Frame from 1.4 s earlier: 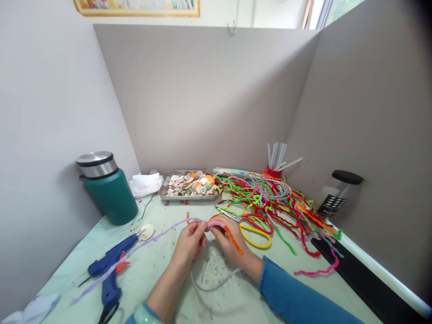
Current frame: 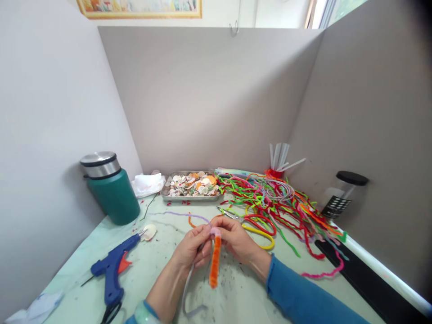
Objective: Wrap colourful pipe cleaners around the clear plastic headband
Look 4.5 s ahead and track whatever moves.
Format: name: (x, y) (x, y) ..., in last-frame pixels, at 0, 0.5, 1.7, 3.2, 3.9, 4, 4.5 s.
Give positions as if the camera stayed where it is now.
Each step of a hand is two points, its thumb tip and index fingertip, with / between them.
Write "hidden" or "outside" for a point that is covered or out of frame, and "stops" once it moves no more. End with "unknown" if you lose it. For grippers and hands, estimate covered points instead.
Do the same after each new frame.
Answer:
clear headband partly wrapped in orange and pink: (213, 231) (213, 232) (213, 234) (210, 223) stops
lavender pipe cleaner: (187, 215) (157, 254) (162, 210) (246, 202) (259, 231) (264, 236) (261, 238)
left hand: (211, 226)/(211, 238) (213, 227)/(210, 236) (214, 226)/(209, 235) (210, 223)/(209, 223) (206, 221)/(207, 223) (207, 221)/(208, 222) (206, 225)/(209, 219)
right hand: (213, 231)/(212, 231) (217, 220)/(217, 231) (216, 221)/(212, 227) (215, 227)/(216, 230) (215, 229)/(209, 237) (216, 228)/(210, 242) (211, 235)/(204, 228)

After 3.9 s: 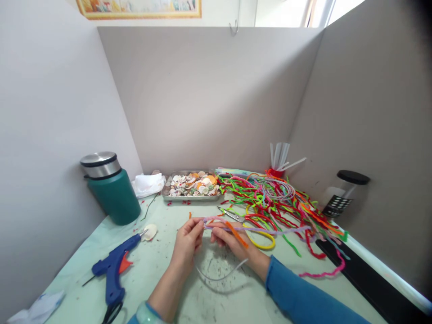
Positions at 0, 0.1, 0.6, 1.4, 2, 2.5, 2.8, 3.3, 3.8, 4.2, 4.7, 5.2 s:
clear headband partly wrapped in orange and pink: (208, 221) (208, 221) (208, 221) (212, 223) (210, 228) (209, 231) (208, 234) (216, 246) (219, 231) (215, 225) (208, 219) (208, 220)
lavender pipe cleaner: (260, 231) (265, 236) (262, 238) (225, 266) (223, 271) (215, 269) (209, 268) (210, 253) (239, 197) (242, 200) (243, 213) (248, 242)
left hand: (206, 221)/(207, 223) (207, 220)/(208, 222) (206, 225)/(209, 219) (211, 225)/(215, 227) (209, 224)/(206, 238) (210, 222)/(205, 238) (210, 223)/(209, 238) (224, 237)/(215, 254) (218, 234)/(218, 236) (215, 226)/(213, 231) (206, 220)/(207, 221) (206, 221)/(206, 227)
right hand: (215, 229)/(209, 237) (216, 228)/(211, 242) (211, 235)/(204, 228) (216, 225)/(213, 225) (215, 228)/(211, 230) (213, 232)/(210, 235) (213, 229)/(209, 223) (217, 226)/(216, 230) (222, 213)/(224, 218) (220, 216)/(222, 221) (215, 231)/(212, 233) (212, 235)/(207, 233)

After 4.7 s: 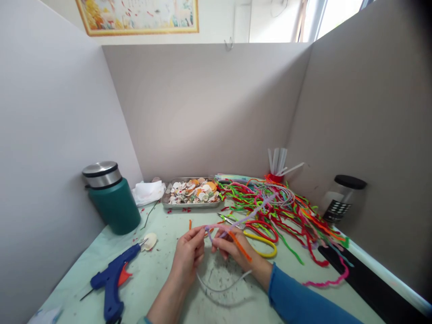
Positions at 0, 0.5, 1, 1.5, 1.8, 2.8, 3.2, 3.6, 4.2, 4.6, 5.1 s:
clear headband partly wrapped in orange and pink: (208, 228) (208, 229) (214, 236) (215, 238) (214, 239) (214, 239) (214, 240) (213, 243) (216, 250) (216, 242) (218, 237)
lavender pipe cleaner: (243, 221) (249, 251) (251, 238) (257, 261) (256, 261) (250, 258) (248, 261) (245, 265) (243, 275) (245, 265) (247, 260)
left hand: (207, 228)/(207, 229) (206, 230)/(206, 236) (215, 235)/(214, 237) (217, 237)/(213, 239) (216, 237)/(215, 239) (217, 241)/(215, 240) (215, 237)/(212, 244) (213, 238)/(208, 248) (218, 242)/(213, 255) (217, 239)/(215, 242) (217, 239)/(215, 241)
right hand: (215, 240)/(212, 242) (212, 244)/(207, 242) (219, 232)/(217, 235) (219, 235)/(220, 236) (219, 234)/(219, 236) (219, 235)/(219, 237) (216, 236)/(217, 238) (216, 239)/(213, 235) (217, 239)/(216, 242) (218, 234)/(219, 239) (218, 233)/(214, 228)

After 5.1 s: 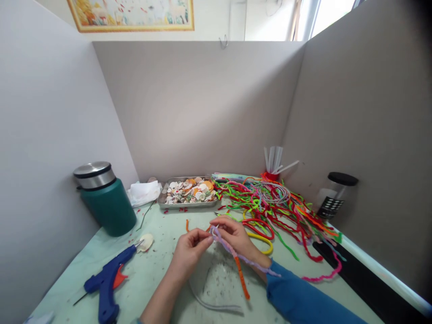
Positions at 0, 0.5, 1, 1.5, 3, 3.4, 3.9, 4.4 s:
clear headband partly wrapped in orange and pink: (215, 236) (213, 237) (210, 235) (203, 228) (204, 228) (205, 231) (210, 243) (213, 241)
lavender pipe cleaner: (243, 258) (242, 259) (239, 220) (213, 218) (230, 214) (236, 225) (246, 261) (248, 260)
left hand: (214, 238)/(212, 240) (214, 239)/(213, 239) (211, 235)/(212, 237) (202, 228)/(202, 238) (203, 231)/(205, 228) (205, 229)/(206, 237) (208, 236)/(205, 251) (214, 240)/(212, 246)
right hand: (215, 232)/(211, 227) (218, 231)/(213, 232) (216, 228)/(216, 235) (213, 234)/(214, 236) (214, 236)/(210, 235) (214, 238)/(211, 230) (215, 240)/(209, 237) (216, 235)/(214, 236)

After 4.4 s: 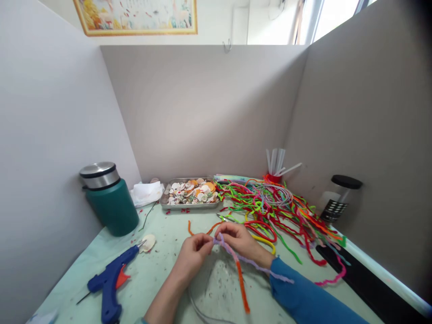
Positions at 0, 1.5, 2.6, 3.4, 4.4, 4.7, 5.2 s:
clear headband partly wrapped in orange and pink: (215, 242) (220, 240) (211, 231) (213, 239) (218, 248) (217, 243) (214, 237)
lavender pipe cleaner: (251, 262) (235, 222) (234, 220) (233, 241) (237, 221) (243, 223) (244, 230)
left hand: (216, 242)/(214, 247) (218, 241)/(219, 236) (208, 234)/(211, 228) (209, 237)/(207, 249) (219, 241)/(215, 254) (219, 246)/(216, 241) (215, 237)/(217, 236)
right hand: (218, 236)/(217, 238) (217, 229)/(217, 236) (213, 245)/(214, 243) (217, 238)/(213, 239) (217, 233)/(217, 237) stops

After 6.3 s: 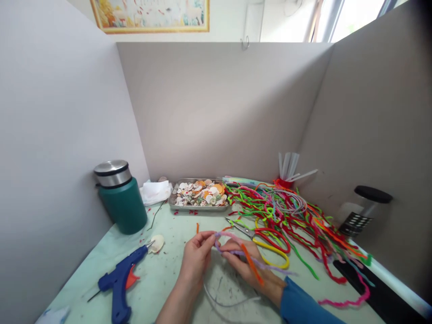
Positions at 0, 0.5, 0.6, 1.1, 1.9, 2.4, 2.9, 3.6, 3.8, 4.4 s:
clear headband partly wrapped in orange and pink: (220, 234) (220, 235) (221, 237) (215, 237) (224, 251) (224, 248) (222, 238) (223, 244) stops
lavender pipe cleaner: (251, 258) (249, 257) (250, 262) (243, 252) (235, 253) (229, 248) (225, 238) (226, 247) stops
left hand: (217, 234)/(216, 235) (219, 237)/(220, 236) (220, 241)/(222, 238) (214, 233)/(215, 247) (225, 244)/(222, 249) (226, 245)/(223, 242) (219, 237)/(220, 240) (225, 242)/(224, 248) (224, 243)/(219, 239) (220, 249)/(221, 245)
right hand: (227, 253)/(220, 250) (227, 252)/(218, 247) (227, 252)/(218, 249) (229, 246)/(224, 252) (228, 250)/(217, 241) (226, 250)/(222, 248) (226, 246)/(227, 252) (231, 241)/(225, 238) (228, 244)/(222, 242) (228, 245)/(221, 243)

